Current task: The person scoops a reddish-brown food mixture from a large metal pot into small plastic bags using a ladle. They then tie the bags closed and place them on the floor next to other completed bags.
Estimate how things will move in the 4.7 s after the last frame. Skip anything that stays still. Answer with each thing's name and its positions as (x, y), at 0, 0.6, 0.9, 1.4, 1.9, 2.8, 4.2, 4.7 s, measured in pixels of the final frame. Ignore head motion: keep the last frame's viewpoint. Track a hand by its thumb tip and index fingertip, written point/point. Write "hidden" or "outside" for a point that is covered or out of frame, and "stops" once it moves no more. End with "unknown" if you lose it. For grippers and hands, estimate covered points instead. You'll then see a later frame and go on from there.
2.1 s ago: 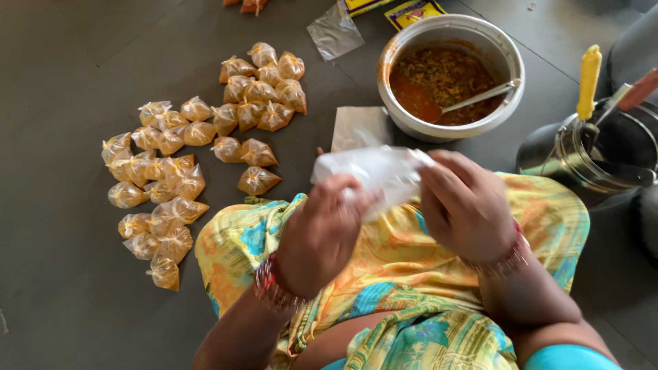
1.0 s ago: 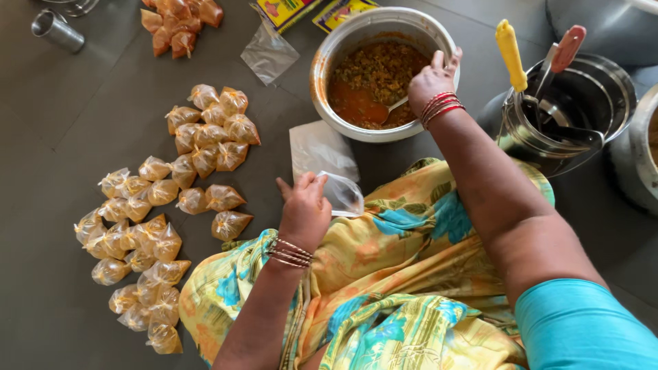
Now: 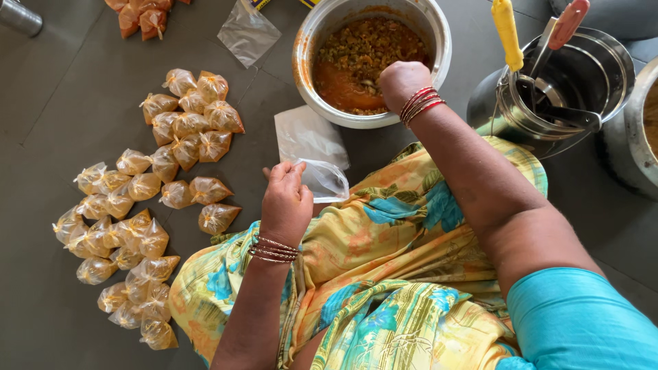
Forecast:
small clear plastic bag: (324, 181) (319, 173) (310, 140) (317, 79) (333, 83) (307, 77) (316, 67) (305, 85)
small steel ladle: (376, 86) (367, 103) (362, 90) (378, 62) (375, 64) (387, 67) (353, 65) (368, 90)
left hand: (303, 187)/(303, 165) (297, 180)/(297, 156) (288, 142)/(289, 119) (297, 66)/(299, 60) (319, 69)/(319, 60) (296, 75)/(296, 54) (307, 67)/(301, 38) (294, 91)/(290, 59)
right hand: (399, 92)/(397, 90) (381, 100)/(387, 107) (384, 92)/(382, 93) (396, 79)/(389, 72) (400, 78)/(389, 70) (418, 71)/(410, 71) (385, 65)/(376, 64) (389, 89)/(387, 90)

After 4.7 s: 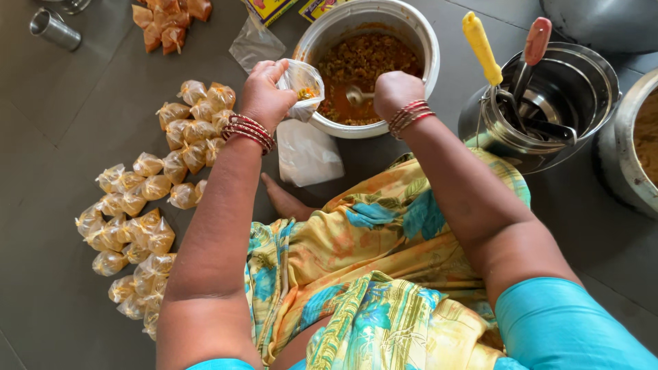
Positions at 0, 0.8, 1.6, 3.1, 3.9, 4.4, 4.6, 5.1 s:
small clear plastic bag: (302, 89) (314, 90) (321, 129) (320, 176) (316, 170) (311, 176) (323, 173) (316, 173)
small steel ladle: (367, 96) (361, 61) (386, 111) (402, 80) stops
left hand: (291, 95)/(289, 64) (306, 89)/(301, 61) (310, 139)/(302, 110) (301, 175)/(300, 167) (302, 171)/(299, 167) (296, 170)/(296, 167) (306, 178)/(305, 176) (297, 168)/(297, 162)
right hand: (388, 96)/(387, 96) (391, 76)/(385, 67) (398, 110)/(397, 98) (338, 167)/(336, 160) (337, 165)/(330, 157) (329, 172)/(323, 165) (338, 162)/(334, 153) (337, 159)/(333, 150)

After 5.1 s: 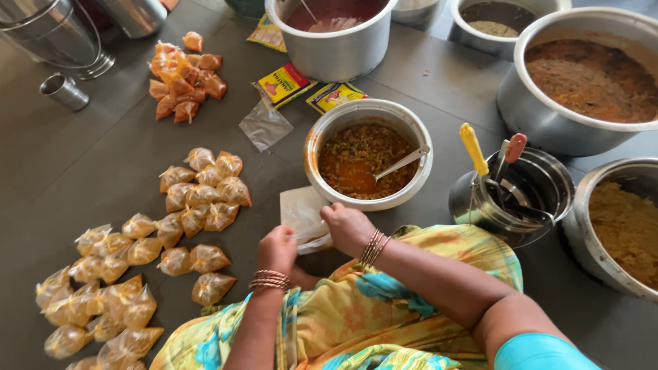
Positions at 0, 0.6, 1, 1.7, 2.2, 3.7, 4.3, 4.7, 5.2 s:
small clear plastic bag: (313, 237) (320, 241) (315, 238) (311, 229) (309, 222) (323, 263) (300, 200) (318, 224) (298, 194)
left hand: (293, 233)/(293, 227) (300, 241)/(303, 233) (304, 246)/(299, 225) (291, 231)/(294, 237) (297, 230)/(283, 208) (302, 248)/(296, 267) (285, 225)/(289, 230) (285, 219)/(285, 228) (283, 211)/(283, 217)
right hand: (335, 224)/(331, 217) (336, 218)/(331, 216) (330, 248)/(323, 223) (330, 220)/(324, 221) (325, 214)/(316, 211) (341, 258)/(357, 260) (323, 205)/(326, 204) (319, 206)/(324, 203) (335, 219)/(334, 219)

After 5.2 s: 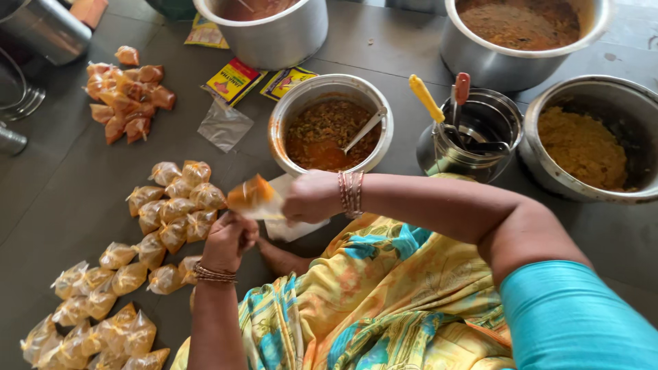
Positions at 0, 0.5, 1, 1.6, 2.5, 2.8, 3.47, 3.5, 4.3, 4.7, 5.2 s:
small clear plastic bag: (255, 197) (271, 232) (271, 262) (285, 256) (294, 253) (289, 247) (295, 240) (295, 240) (281, 241) (281, 246) (276, 239)
left hand: (247, 218)/(248, 224) (249, 235)/(252, 229) (267, 226)/(272, 235) (268, 238)/(276, 238) (277, 237)/(285, 239) (276, 242)/(274, 241) (278, 235)/(273, 227) (277, 233)/(271, 227) (276, 235)/(279, 233) (275, 238)/(268, 241) (272, 234)/(263, 238)
right hand: (297, 211)/(297, 212) (297, 202)/(296, 202) (286, 253)/(280, 253) (277, 238)/(275, 234) (273, 233)/(274, 231) (276, 232)/(275, 230) (282, 227)/(278, 230) (280, 225)/(277, 229) (284, 236)/(288, 232) (283, 236)/(288, 231) (283, 240)/(290, 237)

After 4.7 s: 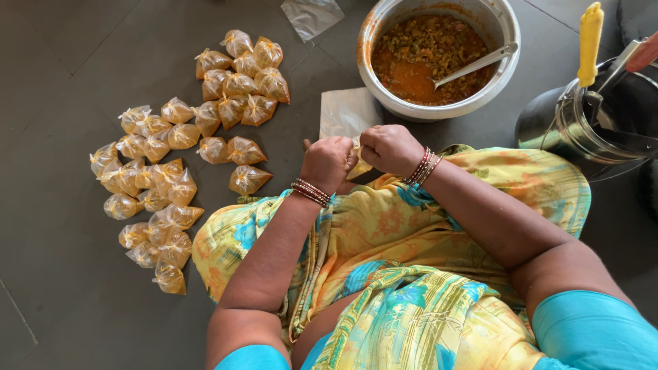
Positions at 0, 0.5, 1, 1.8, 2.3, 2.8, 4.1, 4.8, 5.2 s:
small clear plastic bag: (358, 159) (354, 151) (353, 149) (350, 159) (366, 172) (383, 165) (372, 176) (352, 172) (349, 158)
left hand: (355, 149)/(347, 150) (351, 144)/(342, 145) (348, 140)/(340, 139) (345, 145)/(344, 151) (351, 148)/(354, 150) (372, 140)/(373, 145) (366, 164)/(370, 153) (345, 159)/(345, 160) (341, 158)/(346, 158)
right hand: (363, 151)/(369, 148) (361, 154)/(369, 154) (362, 156)/(370, 156) (358, 168)/(357, 161) (357, 147)/(361, 145) (376, 133)/(377, 133) (367, 158)/(361, 158) (361, 153)/(362, 148) (358, 160)/(357, 155)

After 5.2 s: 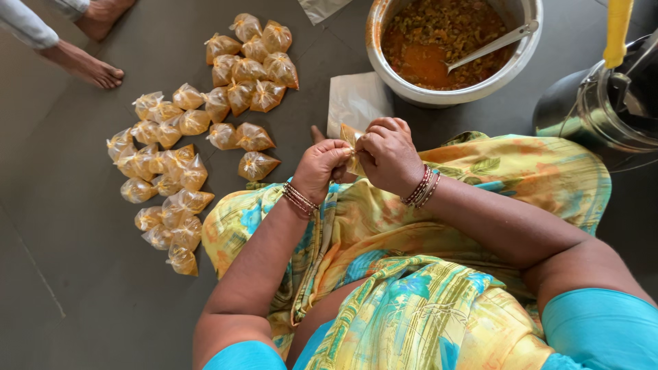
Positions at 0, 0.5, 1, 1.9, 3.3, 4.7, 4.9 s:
small clear plastic bag: (352, 150) (355, 159) (351, 147) (365, 157) (368, 153) (280, 128) (280, 128)
empty clear plastic bag: hidden hidden hidden hidden hidden (361, 99) (344, 84)
left hand: (345, 150)/(350, 150) (350, 147)/(354, 149) (353, 148)/(356, 149) (363, 154)/(365, 152) (361, 154)/(358, 157) (360, 122)/(360, 121) (326, 97)/(327, 97)
right hand: (361, 153)/(359, 148) (358, 156)/(361, 152) (359, 160)/(362, 155) (367, 155)/(372, 151) (369, 169)/(375, 164) (398, 155)/(405, 147) (391, 152)/(396, 144)

